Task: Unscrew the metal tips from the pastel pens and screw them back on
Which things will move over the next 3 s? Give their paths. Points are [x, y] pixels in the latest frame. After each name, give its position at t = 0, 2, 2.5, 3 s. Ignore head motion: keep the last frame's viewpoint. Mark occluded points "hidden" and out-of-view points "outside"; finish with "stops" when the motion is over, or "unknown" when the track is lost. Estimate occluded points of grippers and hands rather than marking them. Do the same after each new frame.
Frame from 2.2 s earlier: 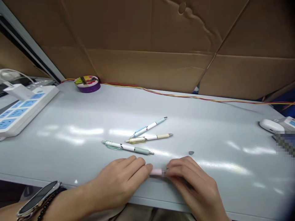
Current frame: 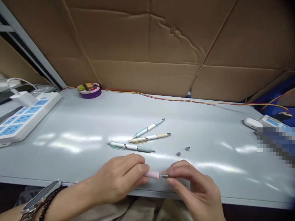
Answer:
pink and white pen: [150, 174] [132, 147] stops
yellow and white pen: [149, 138] hidden hidden [153, 172]

